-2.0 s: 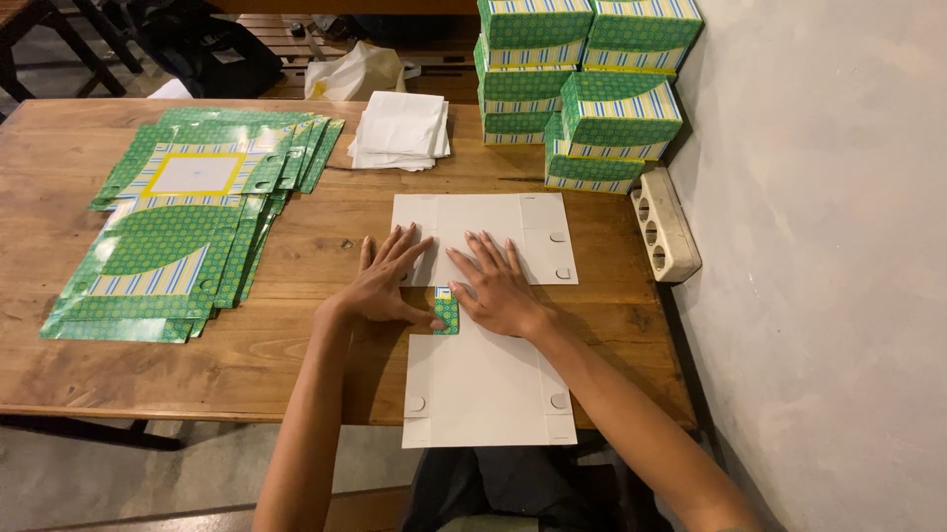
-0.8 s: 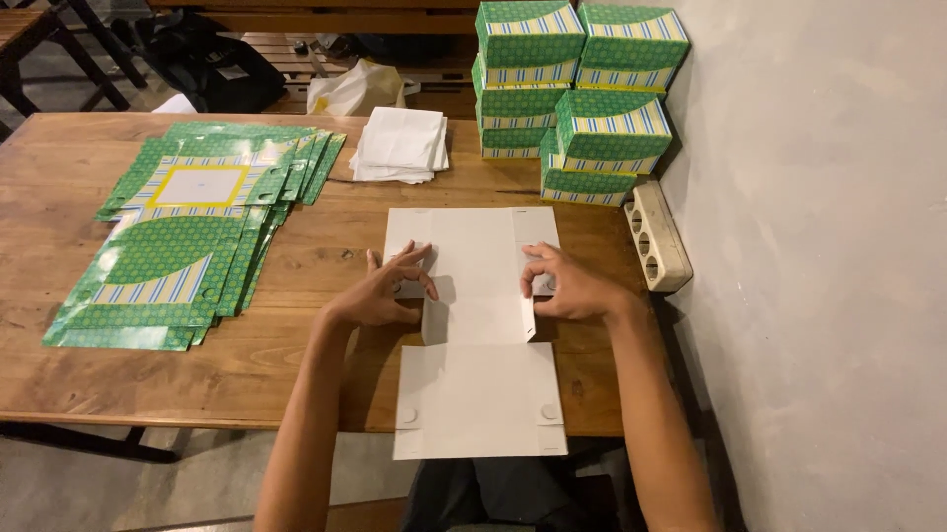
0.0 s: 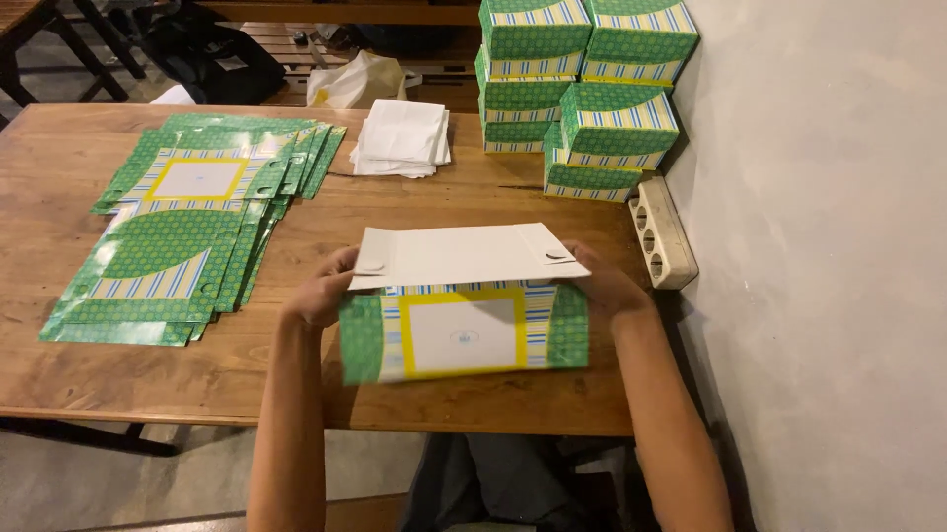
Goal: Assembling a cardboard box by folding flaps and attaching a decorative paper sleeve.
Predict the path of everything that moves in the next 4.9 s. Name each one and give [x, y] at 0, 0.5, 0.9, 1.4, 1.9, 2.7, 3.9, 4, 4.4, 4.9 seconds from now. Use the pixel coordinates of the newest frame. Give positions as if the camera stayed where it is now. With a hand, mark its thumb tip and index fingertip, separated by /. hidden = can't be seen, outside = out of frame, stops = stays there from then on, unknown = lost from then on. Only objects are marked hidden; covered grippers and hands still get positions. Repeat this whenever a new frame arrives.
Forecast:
flat green patterned cardboard box blank: [466, 293] [465, 311] stops
left hand: [375, 281]/[395, 269] [383, 256]/[373, 249] [456, 306]/[445, 248] [470, 317]/[480, 265] [483, 311]/[498, 292] stops
right hand: [535, 267]/[530, 254] [509, 288]/[531, 293] [534, 257]/[530, 280] [507, 285]/[504, 275] [504, 269]/[504, 254] [498, 313]/[494, 250] [498, 303]/[494, 248] [498, 303]/[494, 247] [496, 295]/[494, 248] [505, 259]/[497, 250]

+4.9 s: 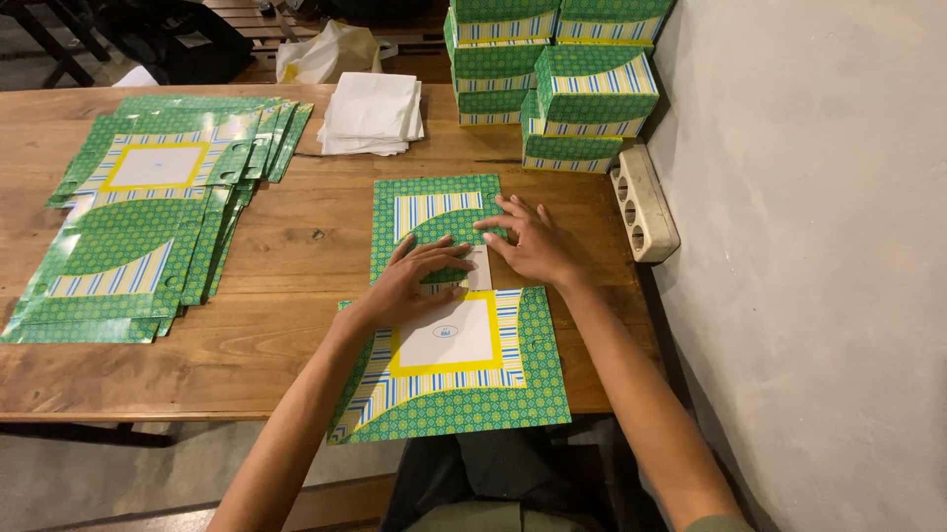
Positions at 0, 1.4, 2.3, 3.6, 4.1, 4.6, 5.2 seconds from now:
left hand: [460, 292]/[475, 266] [373, 246]/[369, 244] [401, 271]/[407, 259] unknown
right hand: [484, 238]/[475, 228] [476, 274]/[446, 240] [478, 268]/[434, 237] [432, 302]/[409, 280] stops

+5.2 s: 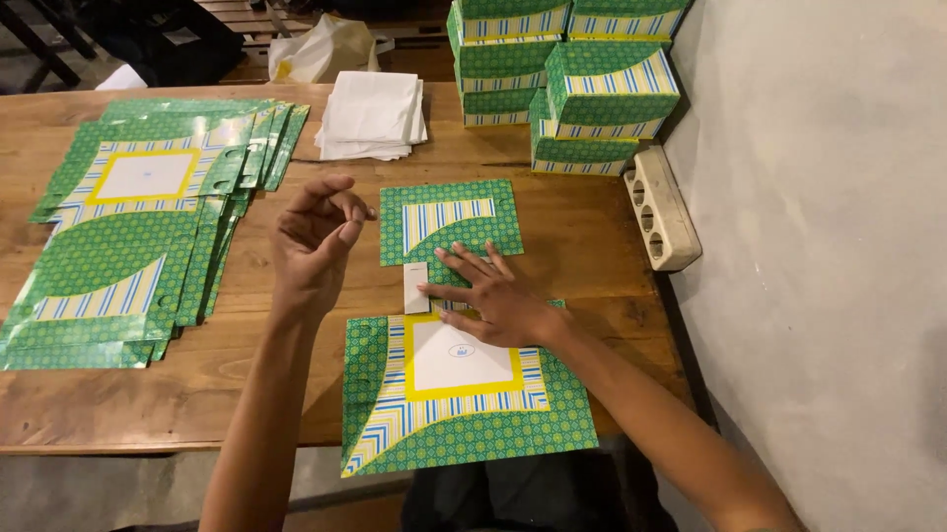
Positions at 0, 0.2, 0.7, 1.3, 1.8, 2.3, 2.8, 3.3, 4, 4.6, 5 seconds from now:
left hand: [361, 221]/[350, 177] [373, 225]/[362, 182] [362, 220]/[376, 213] [398, 235]/[394, 243] [413, 274]/[386, 211] [419, 314]/[388, 215] [412, 260]/[387, 213] [412, 275]/[387, 214] [414, 275]/[389, 215] [417, 302]/[394, 221] [417, 312]/[397, 221]
right hand: [445, 316]/[419, 291] [443, 314]/[418, 290] [442, 318]/[421, 294] [444, 305]/[429, 286] [445, 297]/[428, 265] stops

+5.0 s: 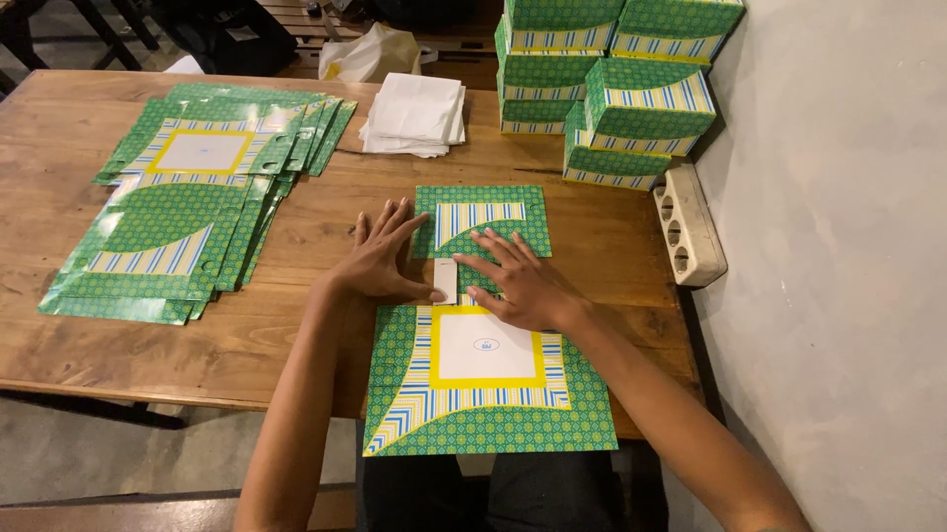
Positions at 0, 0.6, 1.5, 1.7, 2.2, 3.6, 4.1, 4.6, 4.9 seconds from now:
flat green patterned cardboard box blank: [485, 310] [485, 311] [487, 313] [486, 311] [487, 298] [462, 348] stops
left hand: [441, 302]/[430, 215] [437, 260]/[429, 214] [466, 312]/[425, 223] [465, 322]/[431, 245] [452, 303]/[412, 244] [418, 338]/[437, 341] [435, 327]/[443, 327] [509, 301]/[475, 226] [540, 304]/[486, 237]
right hand: [467, 290]/[455, 261] [468, 289]/[454, 261] [503, 283]/[498, 238] [537, 282]/[550, 253] [539, 253]/[538, 255] [535, 316]/[533, 314] [510, 320]/[497, 315] [528, 259]/[548, 243] [533, 246]/[547, 241]

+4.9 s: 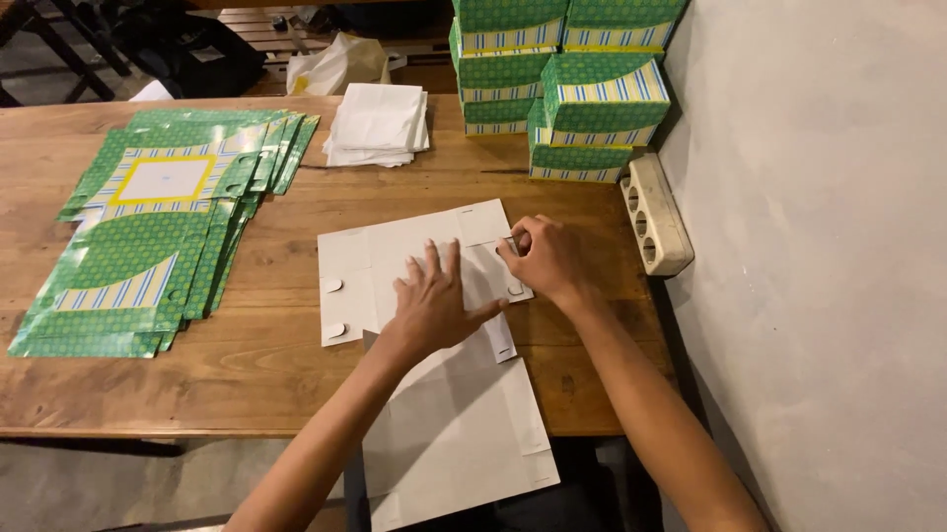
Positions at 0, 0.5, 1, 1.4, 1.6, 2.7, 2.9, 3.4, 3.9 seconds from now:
left hand: [506, 307]/[450, 243] [503, 313]/[459, 241] [461, 273]/[433, 215] [466, 293]/[455, 227] stops
right hand: [499, 247]/[513, 241] [507, 234]/[509, 229] [485, 261]/[461, 234] [471, 242]/[462, 219] [477, 250]/[470, 224] [468, 288]/[475, 223] [469, 310]/[472, 222] [468, 311]/[472, 222] [469, 257]/[472, 220]

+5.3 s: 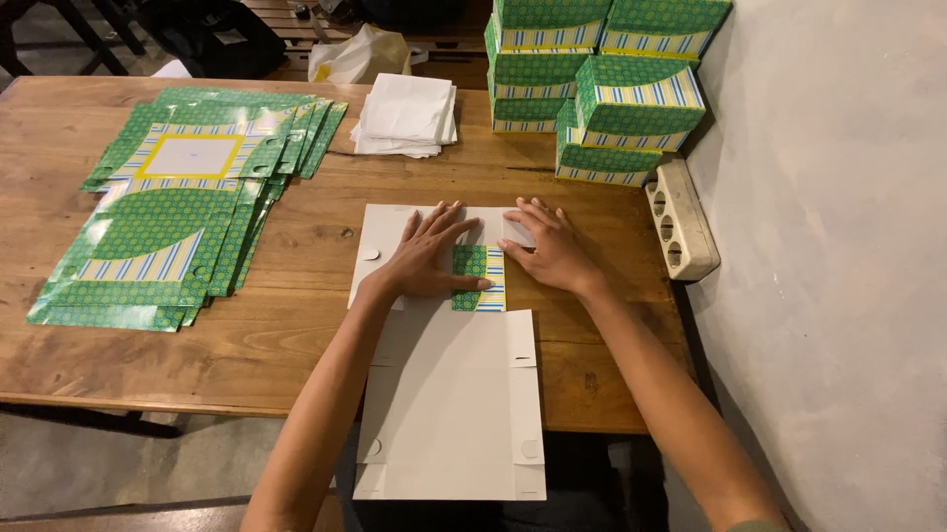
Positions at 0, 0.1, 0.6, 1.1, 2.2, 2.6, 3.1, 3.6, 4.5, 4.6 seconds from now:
flat green patterned cardboard box blank: [450, 343] [450, 343] [450, 343] [449, 343] [449, 343] [449, 345] [452, 345] [454, 346] [498, 327] [497, 329]
left hand: [489, 288]/[480, 223] [488, 287]/[479, 223] [488, 288]/[479, 223] [489, 287]/[479, 224] [489, 286]/[479, 223] [427, 226]/[422, 197] [383, 256]/[346, 247] [369, 240]/[367, 243] [452, 259]/[445, 206] [446, 246]/[443, 209]
right hand: [500, 246]/[501, 216] [500, 248]/[502, 216] [493, 299]/[504, 215] [493, 311]/[505, 216] [497, 312]/[498, 222] [495, 267]/[498, 223] [456, 296]/[447, 258] [458, 292]/[450, 258] [463, 289]/[470, 239] [463, 291]/[470, 240]

